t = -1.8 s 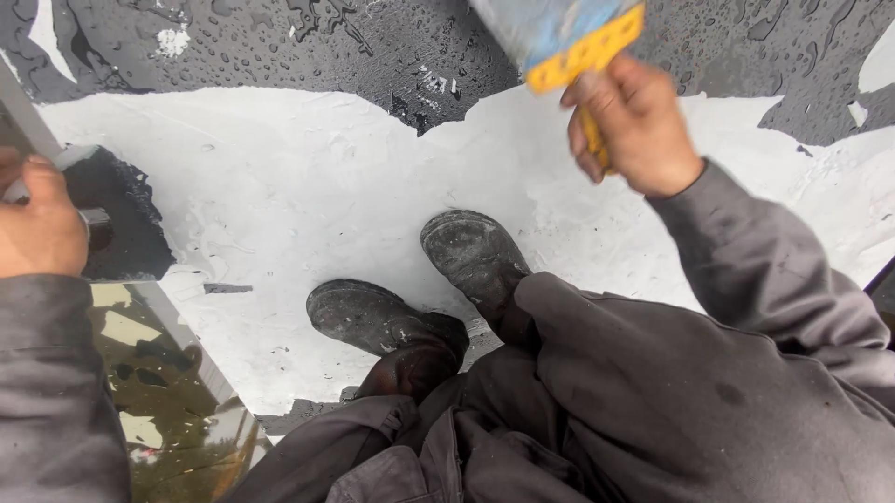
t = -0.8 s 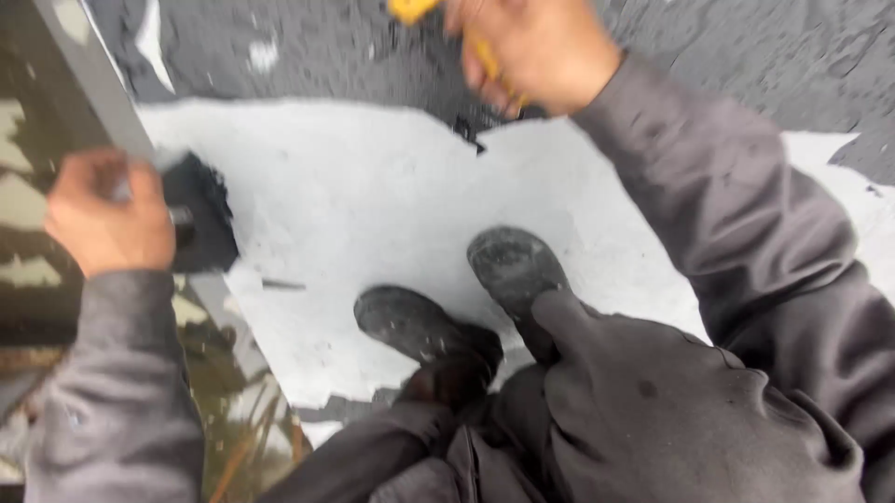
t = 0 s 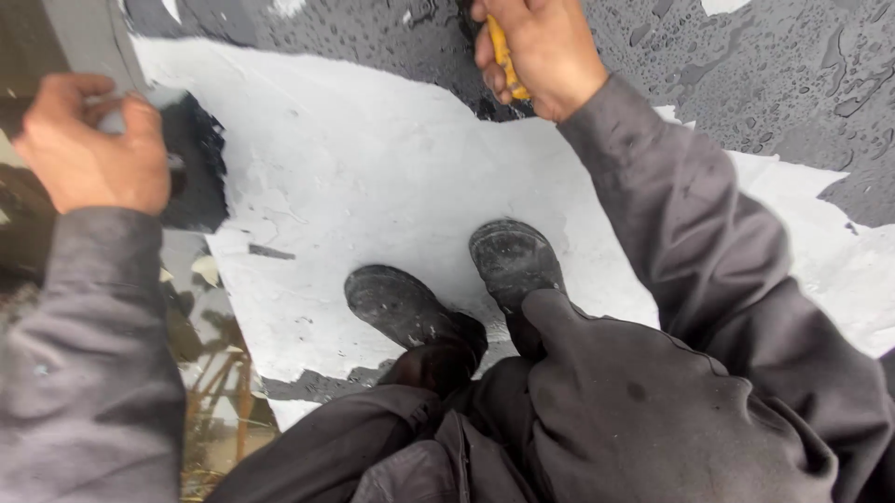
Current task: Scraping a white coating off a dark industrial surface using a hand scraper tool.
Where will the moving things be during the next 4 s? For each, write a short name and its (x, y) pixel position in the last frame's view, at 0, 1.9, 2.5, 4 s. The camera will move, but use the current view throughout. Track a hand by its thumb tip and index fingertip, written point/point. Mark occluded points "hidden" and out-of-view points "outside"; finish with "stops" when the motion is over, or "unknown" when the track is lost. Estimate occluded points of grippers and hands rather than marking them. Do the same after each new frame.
yellow-handled metal scraper: (501, 47) (492, 9) (619, 149) (533, 137)
left hand: (119, 115)/(105, 92) (84, 90)/(88, 78) (121, 95)/(111, 79) (107, 98)/(109, 86)
right hand: outside/(487, 26) (498, 38)/(495, 61) (628, 169)/(623, 192) (527, 141)/(516, 165)

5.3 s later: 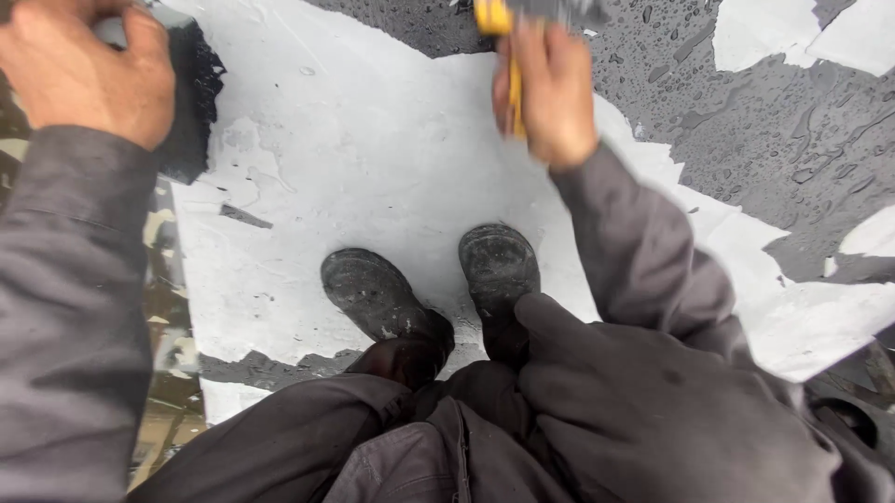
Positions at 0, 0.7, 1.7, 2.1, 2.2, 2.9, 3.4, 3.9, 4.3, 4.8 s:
yellow-handled metal scraper: (506, 31) (583, 199) (591, 42) (511, 171) (500, 160) outside (487, 129) (372, 25) outside (372, 50)
left hand: (118, 44)/(134, 17) (157, 57)/(153, 43) (141, 66)/(142, 53) (139, 58)/(136, 42) (144, 56)/(135, 39) (142, 41)/(143, 31) (138, 36)/(124, 26) (127, 22)/(116, 18) outside/(88, 4) outside
right hand: (523, 28)/(504, 58) (583, 218)/(564, 230) (602, 57)/(578, 91) (510, 195)/(494, 197) (499, 183)/(485, 186) outside (484, 148)/(470, 160) (369, 53)/(367, 72) outside (380, 75)/(372, 90)

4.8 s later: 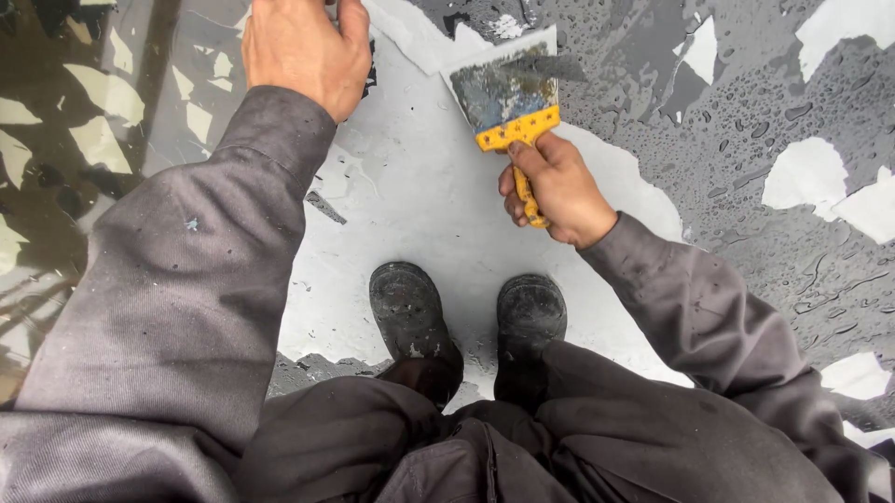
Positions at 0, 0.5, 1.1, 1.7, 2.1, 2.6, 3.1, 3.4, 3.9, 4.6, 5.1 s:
yellow-handled metal scraper: (516, 123) (407, 24) (543, 189) (491, 17) (515, 181) (518, 171) (556, 24) (545, 213) (616, 72) (526, 188) (539, 181)
left hand: (347, 2)/outside outside/(311, 1) outside/(318, 3) outside/(319, 11) outside outside outside outside outside outside outside
right hand: (516, 144)/(499, 151) outside/(402, 13) (542, 208)/(522, 210) (482, 26)/(472, 29) (513, 197)/(497, 200) (522, 187)/(505, 200) outside/(544, 36) (550, 225)/(532, 239) (622, 80)/(598, 108) (525, 200)/(506, 217) (542, 201)/(524, 217)

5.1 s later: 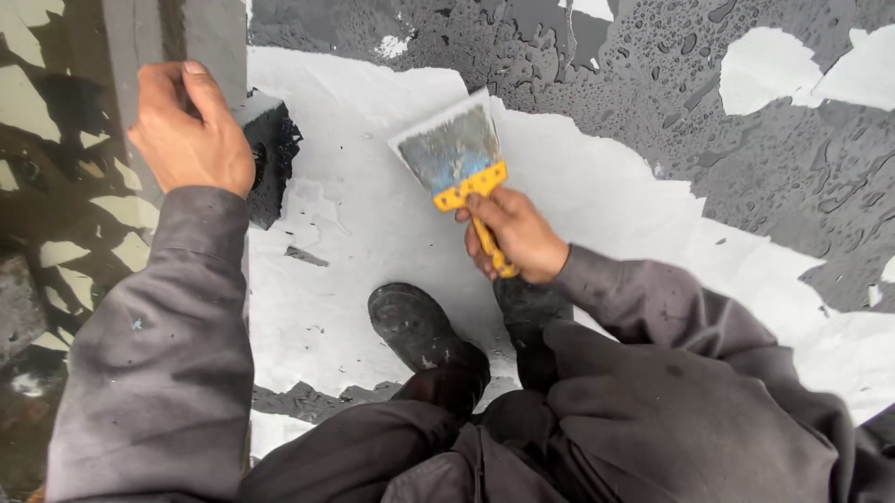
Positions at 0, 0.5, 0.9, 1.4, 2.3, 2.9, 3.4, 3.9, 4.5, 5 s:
yellow-handled metal scraper: (466, 179) (458, 83) (507, 220) (531, 97) (494, 178) (497, 163) (492, 162) (450, 35) (456, 113) (398, 24)
left hand: (191, 70)/(197, 77) (195, 77)/(203, 85) (197, 68)/(208, 79) (194, 79)/(203, 86) (201, 75)/(214, 89) (203, 72)/(213, 94) (202, 61)/(211, 92) (205, 62)/(221, 87) (200, 56)/(211, 87) (206, 57)/(203, 63)
right hand: (474, 198)/(465, 217) (462, 95)/(455, 125) (509, 229)/(497, 249) (537, 105)/(523, 137) (495, 193)/(490, 219) (493, 189)/(478, 211) (490, 171)/(473, 187) outside/(424, 25) (455, 126)/(451, 150) (400, 32)/(398, 56)

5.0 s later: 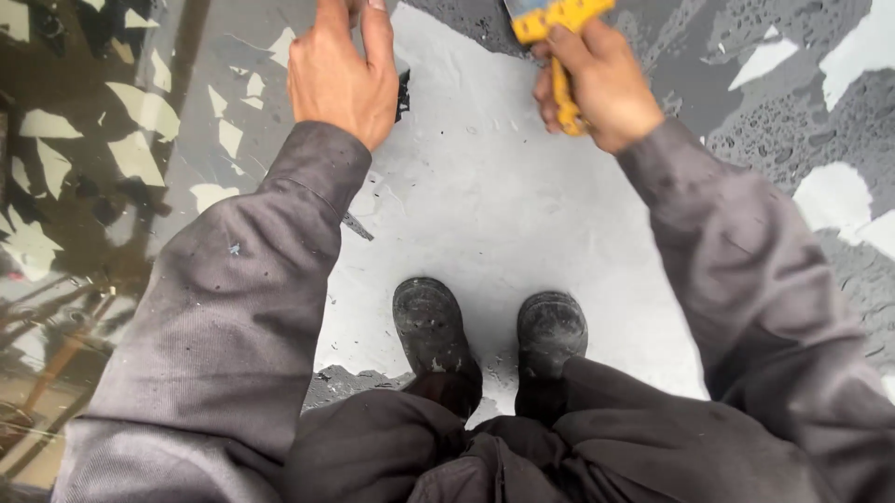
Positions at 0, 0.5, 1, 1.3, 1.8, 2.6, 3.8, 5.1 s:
yellow-handled metal scraper: (558, 20) (617, 239) (606, 216) (598, 190) (612, 199) (603, 200) (619, 123) (613, 178)
left hand: (374, 2)/(360, 6) outside/(355, 8) outside/(351, 17) outside/(347, 11) outside/(341, 30) outside/(343, 16) outside outside/(340, 1)
right hand: (558, 29)/(543, 51) (621, 249)/(597, 269) (610, 220)/(586, 239) (599, 197)/(577, 218) (614, 209)/(587, 225) (605, 214)/(581, 233) (613, 133)/(593, 154) (609, 170)/(600, 197)

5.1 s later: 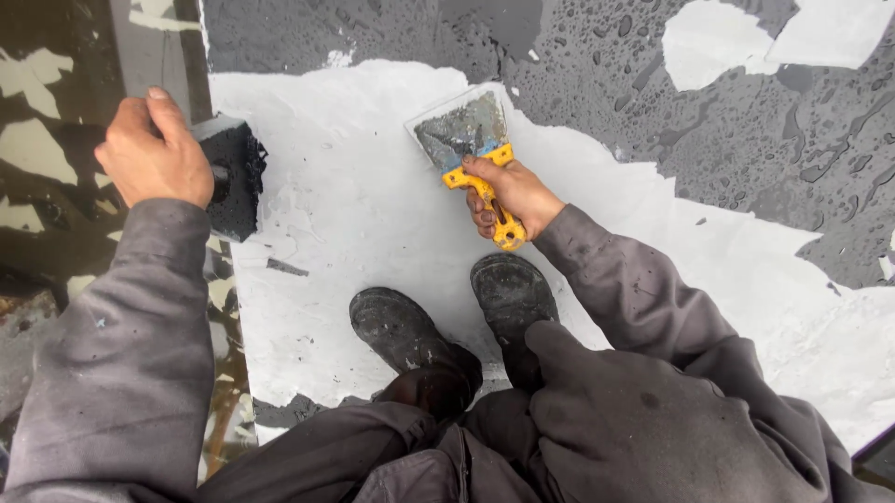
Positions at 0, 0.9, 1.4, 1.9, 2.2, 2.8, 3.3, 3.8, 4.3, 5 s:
yellow-handled metal scraper: (474, 161) (463, 156) (467, 153) (458, 147) (383, 31) (444, 145) (449, 131) (440, 120) (443, 108) (420, 49)
left hand: (147, 105)/(165, 131) (153, 113)/(173, 135) (159, 129)/(178, 152) (155, 120)/(173, 146) (153, 120)/(170, 143) (158, 121)/(173, 150) (159, 129)/(183, 151) (162, 128)/(188, 157) (161, 121)/(188, 148) (163, 106)/(174, 123)
right hand: (465, 156)/(472, 182) (470, 161)/(459, 188) (472, 164)/(467, 191) (461, 157)/(457, 185) (393, 25)/(402, 67) (446, 153)/(432, 177) (448, 133)/(448, 166) (439, 128)/(439, 157) (443, 113)/(445, 144) (407, 14)/(414, 62)

